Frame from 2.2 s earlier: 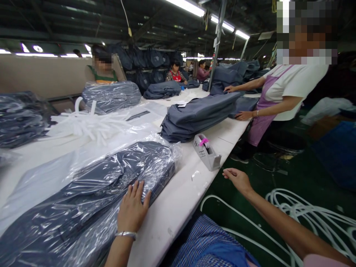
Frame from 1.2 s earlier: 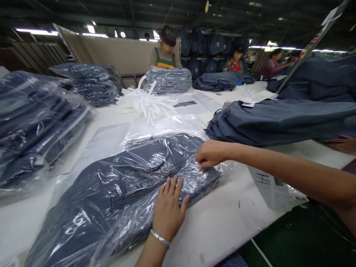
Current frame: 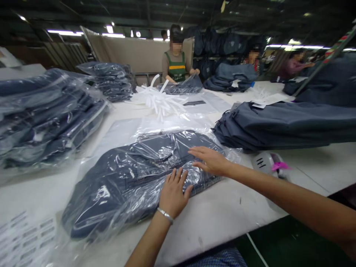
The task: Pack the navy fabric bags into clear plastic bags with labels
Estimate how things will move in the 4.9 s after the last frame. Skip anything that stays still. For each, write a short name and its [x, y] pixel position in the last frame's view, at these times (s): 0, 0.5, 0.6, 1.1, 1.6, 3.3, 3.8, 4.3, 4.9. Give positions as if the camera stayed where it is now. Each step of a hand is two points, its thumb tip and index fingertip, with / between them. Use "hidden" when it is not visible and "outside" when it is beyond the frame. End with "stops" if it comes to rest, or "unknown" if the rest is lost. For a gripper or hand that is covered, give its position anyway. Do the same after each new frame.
navy bag wrapped in clear plastic: [147, 174] [147, 174] [147, 174] [147, 174] [171, 169] hidden hidden hidden [162, 173]
strip of clear tape: hidden hidden hidden hidden hidden [312, 192] [298, 217] [234, 215] [125, 194]
left hand: [192, 186]/[189, 171] [148, 218]/[149, 200] [122, 237]/[117, 217] [97, 234]/[107, 223] [102, 205]/[101, 211] unknown
right hand: [195, 160]/[191, 151] [192, 175]/[186, 160] [192, 175]/[186, 160] [191, 174]/[186, 160] [193, 169]/[187, 159] [320, 195]/[314, 193] [302, 221]/[296, 218] [244, 220]/[237, 218] [129, 199]/[135, 191]

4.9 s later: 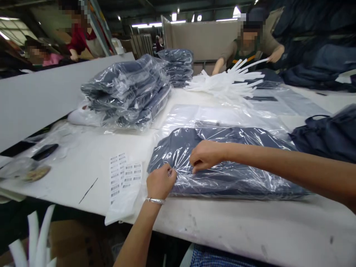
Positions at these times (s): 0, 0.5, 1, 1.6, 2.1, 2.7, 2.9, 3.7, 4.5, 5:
navy bag wrapped in clear plastic: [225, 162] [223, 161] [230, 162] [228, 160] [243, 143] [227, 155] [254, 184] [261, 175] stops
strip of clear tape: [190, 166] [184, 159] hidden hidden hidden hidden hidden hidden hidden hidden
left hand: [172, 170]/[170, 174] [172, 170]/[170, 174] [171, 168]/[170, 171] [222, 190]/[228, 173] [216, 156]/[225, 144] [188, 139]/[187, 138] [212, 183]/[207, 173] [121, 188]/[124, 183] [128, 190]/[125, 180] [128, 188]/[126, 182]
right hand: [195, 172]/[199, 167] [188, 162]/[190, 155] [198, 176]/[196, 161] [251, 199]/[254, 195] [259, 165]/[260, 152] [274, 133]/[258, 131] [268, 131]/[268, 131] [157, 201]/[154, 193] [132, 185]/[133, 185] [133, 187]/[132, 185]

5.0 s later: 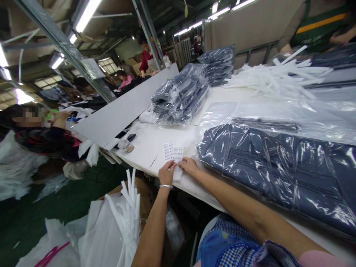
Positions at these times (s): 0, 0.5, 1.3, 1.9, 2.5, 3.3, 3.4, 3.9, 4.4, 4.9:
small white barcode label: [175, 162] [165, 161] [226, 160] [285, 159] [280, 146] [273, 150] [273, 150] [270, 153] stops
left hand: [175, 165]/[174, 160] [168, 162]/[165, 160] [222, 167]/[223, 157] [283, 152]/[277, 141] [278, 142]/[271, 132] [269, 147]/[268, 134] [269, 147]/[268, 134] [265, 151]/[266, 138] stops
right hand: [178, 164]/[178, 163] [180, 165]/[180, 164] [228, 166]/[228, 162] [293, 160]/[289, 158] [286, 147]/[285, 147] [278, 151]/[278, 145] [278, 151]/[277, 145] [275, 153]/[273, 146] stops

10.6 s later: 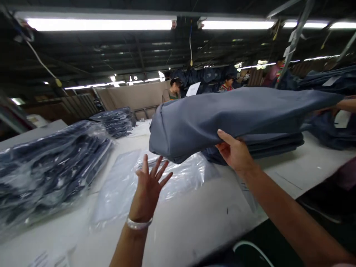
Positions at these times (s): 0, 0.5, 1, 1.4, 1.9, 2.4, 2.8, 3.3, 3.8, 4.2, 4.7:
navy fabric bag with handles: [234, 119] [176, 222] [184, 235] [196, 233] stops
black and white hang tag: hidden hidden hidden [146, 186] [152, 174] [151, 195] [137, 198] [139, 198] [143, 197] [149, 209] [145, 208]
left hand: [140, 167]/[149, 155] outside outside [144, 202]/[144, 192] [150, 180]/[149, 172] [146, 188]/[146, 183] [142, 200]/[136, 192] [139, 199]/[136, 194] [143, 197]/[141, 191] [146, 197]/[148, 194] [142, 213]/[142, 201]
right hand: [217, 131]/[221, 125] outside [132, 239]/[131, 243] [140, 239]/[138, 239] [141, 226]/[139, 230] [154, 195]/[154, 194] [166, 181]/[163, 178] [157, 188]/[153, 188] [155, 198]/[149, 202] [153, 206]/[145, 208] [167, 183]/[168, 173]

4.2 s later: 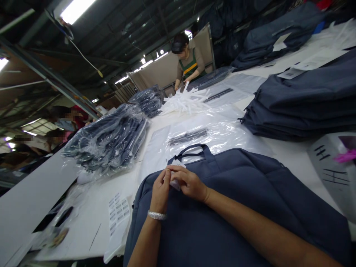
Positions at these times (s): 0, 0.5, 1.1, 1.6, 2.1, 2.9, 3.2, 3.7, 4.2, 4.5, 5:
navy fabric bag with handles: [231, 209] [229, 208] [226, 211] [226, 213] [222, 213] [209, 215] [218, 205] [159, 153] [211, 223] [206, 227] [220, 217]
black and white hang tag: [175, 182] [172, 180] [180, 189] [178, 187] [178, 196] [178, 196] [169, 194] hidden hidden hidden hidden
left hand: [170, 171]/[174, 167] [168, 184]/[168, 173] [185, 199]/[191, 188] [190, 196]/[191, 186] [205, 218]/[207, 202] [213, 225]/[213, 207] [207, 231]/[203, 200] [182, 217]/[183, 170] unknown
right hand: [178, 180]/[169, 181] [195, 158]/[197, 148] [198, 158]/[197, 150] [210, 216]/[201, 203] [209, 239]/[200, 222] [233, 264]/[220, 247] [225, 257]/[216, 221] [148, 236]/[143, 209] outside/[178, 249] outside [200, 150]/[201, 138]

